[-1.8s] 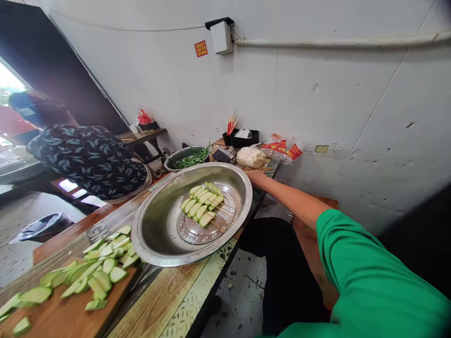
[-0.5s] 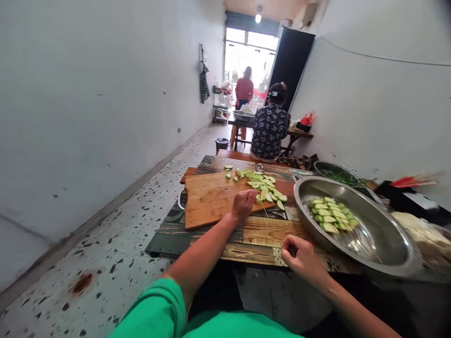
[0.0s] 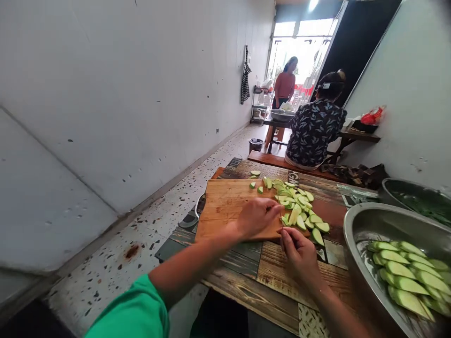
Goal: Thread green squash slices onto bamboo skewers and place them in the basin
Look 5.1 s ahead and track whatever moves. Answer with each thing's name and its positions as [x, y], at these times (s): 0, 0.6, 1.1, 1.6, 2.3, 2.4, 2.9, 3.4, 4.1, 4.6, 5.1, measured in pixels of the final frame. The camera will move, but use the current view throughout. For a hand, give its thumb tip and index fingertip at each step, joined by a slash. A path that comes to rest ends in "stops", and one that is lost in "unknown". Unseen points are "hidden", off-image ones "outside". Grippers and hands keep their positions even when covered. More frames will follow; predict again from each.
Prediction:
bamboo skewer: [281, 225] [273, 221] [273, 220] [275, 222] [283, 222] [283, 222] [275, 227] [270, 225] stops
green squash slice: [255, 173] [255, 173] [256, 173] [255, 169] [261, 194] [261, 197] [242, 192] [254, 191] [257, 191] stops
left hand: [280, 202]/[277, 211] [255, 178]/[253, 178] [257, 172]/[258, 172] [257, 174]/[255, 172] [270, 199]/[265, 198] [271, 199]/[265, 198] [245, 188]/[245, 184] [253, 191]/[252, 189] [255, 191]/[254, 190] stops
right hand: [282, 234]/[277, 234] [278, 240]/[272, 234] [280, 240]/[273, 235] [282, 237]/[275, 233] [287, 232]/[279, 225] [287, 232]/[279, 226] [279, 238]/[273, 232] [278, 240]/[271, 228] stops

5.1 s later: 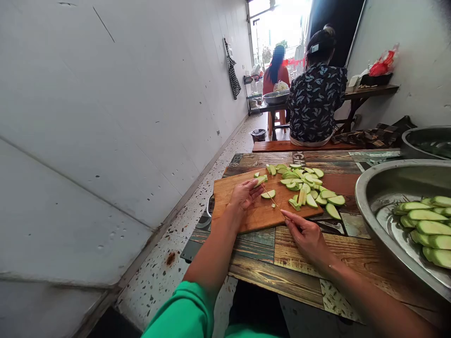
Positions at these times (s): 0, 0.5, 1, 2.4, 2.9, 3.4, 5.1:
bamboo skewer: [278, 208] [281, 212] [262, 208] [265, 207] [262, 206] [264, 202] hidden
green squash slice: [261, 179] [264, 181] [247, 174] [256, 180] [257, 180] [259, 181] [272, 194]
left hand: [257, 181]/[257, 180] [263, 181]/[262, 181] [244, 171]/[246, 172] [255, 176]/[255, 178] [256, 177]/[256, 178] [257, 177]/[257, 179] [274, 185]/[277, 183]
right hand: [287, 220]/[280, 212] [287, 220]/[280, 216] [261, 210]/[258, 210] [266, 213]/[263, 210] [262, 210]/[260, 211] [265, 212]/[264, 210] unknown

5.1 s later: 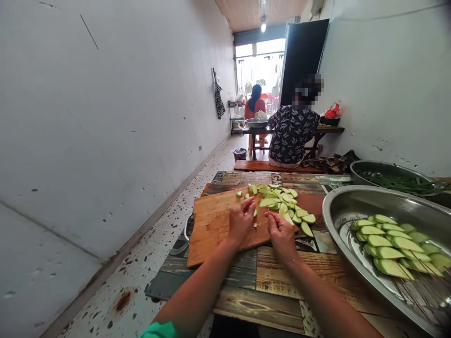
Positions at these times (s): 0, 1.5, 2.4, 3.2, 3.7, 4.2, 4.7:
green squash slice: [254, 213] [244, 222] stops
left hand: [257, 205]/[259, 202] [223, 194]/[226, 193] [223, 193]/[224, 193] stops

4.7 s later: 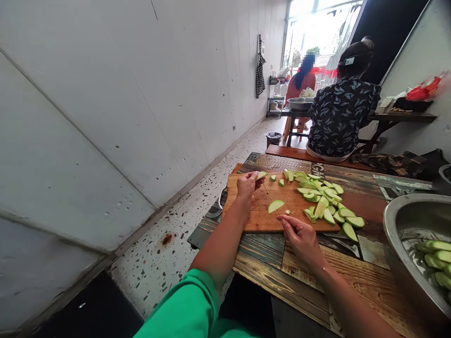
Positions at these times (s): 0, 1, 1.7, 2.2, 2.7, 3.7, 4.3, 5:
bamboo skewer: [278, 212] [278, 211] [279, 212] [278, 212] [279, 215] [279, 213] [282, 212] [290, 206]
green squash slice: [276, 206] [276, 205] [277, 205] [276, 205] [277, 208] [278, 205] [280, 205] [286, 197]
green squash slice: [261, 175] [262, 175] [267, 177] [266, 178] [269, 181] [271, 181] [272, 182] [274, 178]
left hand: [259, 171]/[259, 173] [259, 170]/[259, 172] [265, 171]/[265, 173] [262, 174]/[266, 174] [265, 178]/[267, 176] [268, 178]/[269, 177] [270, 179]/[272, 177] [270, 172]/[278, 174]
right hand: [281, 220]/[274, 219] [281, 220]/[275, 219] [280, 219]/[273, 220] [281, 219]/[274, 219] [281, 222]/[274, 225] [280, 220]/[275, 221] [284, 217]/[278, 218] [294, 211]/[285, 213]

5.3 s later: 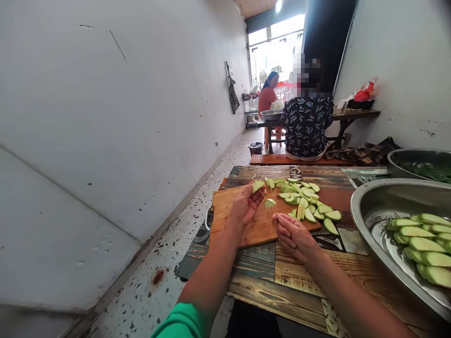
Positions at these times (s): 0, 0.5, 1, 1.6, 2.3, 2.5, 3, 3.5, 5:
bamboo skewer: [273, 212] [271, 213] [269, 217] [264, 222] stops
green squash slice: [270, 203] [267, 204] [264, 208] [260, 214] [261, 214] [260, 213] [260, 213] [260, 214] [264, 215]
green squash slice: [258, 186] [256, 186] [250, 187] [244, 187] [246, 188] [246, 188] [246, 188] [247, 189] [253, 191]
left hand: [252, 186]/[256, 183] [253, 188]/[255, 188] [247, 189]/[250, 186] [238, 187]/[244, 184] [241, 188]/[244, 185] [240, 188]/[244, 184] [241, 188]/[244, 184] [242, 189]/[245, 185] [249, 190]/[251, 189]
right hand: [278, 215]/[273, 219] [273, 217]/[270, 220] [271, 221]/[269, 224] [266, 227]/[261, 227] [267, 225]/[263, 227] stops

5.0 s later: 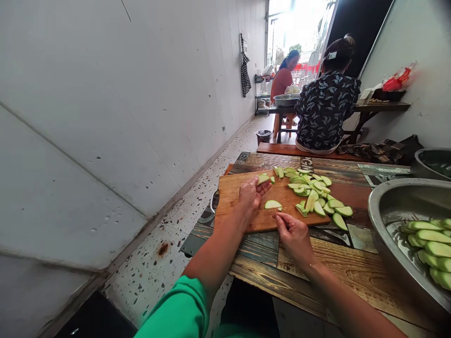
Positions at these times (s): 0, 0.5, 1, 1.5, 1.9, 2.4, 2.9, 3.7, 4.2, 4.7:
bamboo skewer: [276, 211] [276, 213] [276, 210] [280, 206] [281, 205] [290, 205] [305, 199] [276, 211] stops
green squash slice: [273, 204] [272, 204] [272, 202] [277, 198] [279, 196] [289, 198] [305, 193] [274, 205] stops
green squash slice: [263, 178] [264, 179] [266, 180] [275, 186] [279, 188] [291, 190] [308, 186] [272, 195] stops
green squash slice: hidden hidden [281, 172] [281, 172] [281, 172] [281, 172] [282, 173] [262, 178] stops
left hand: [258, 177]/[261, 177] [259, 178]/[262, 177] [262, 179]/[264, 177] [270, 183]/[273, 182] [275, 186]/[279, 186] [262, 172]/[260, 166] [279, 175]/[283, 168] [256, 179]/[256, 177] [253, 176]/[254, 175] [257, 176]/[256, 175]
right hand: [276, 217]/[270, 218] [275, 213]/[268, 215] [278, 214]/[272, 215] [281, 210]/[274, 214] [284, 209]/[277, 213] [291, 209]/[282, 212] [306, 203]/[295, 204] [279, 218]/[273, 217] stops

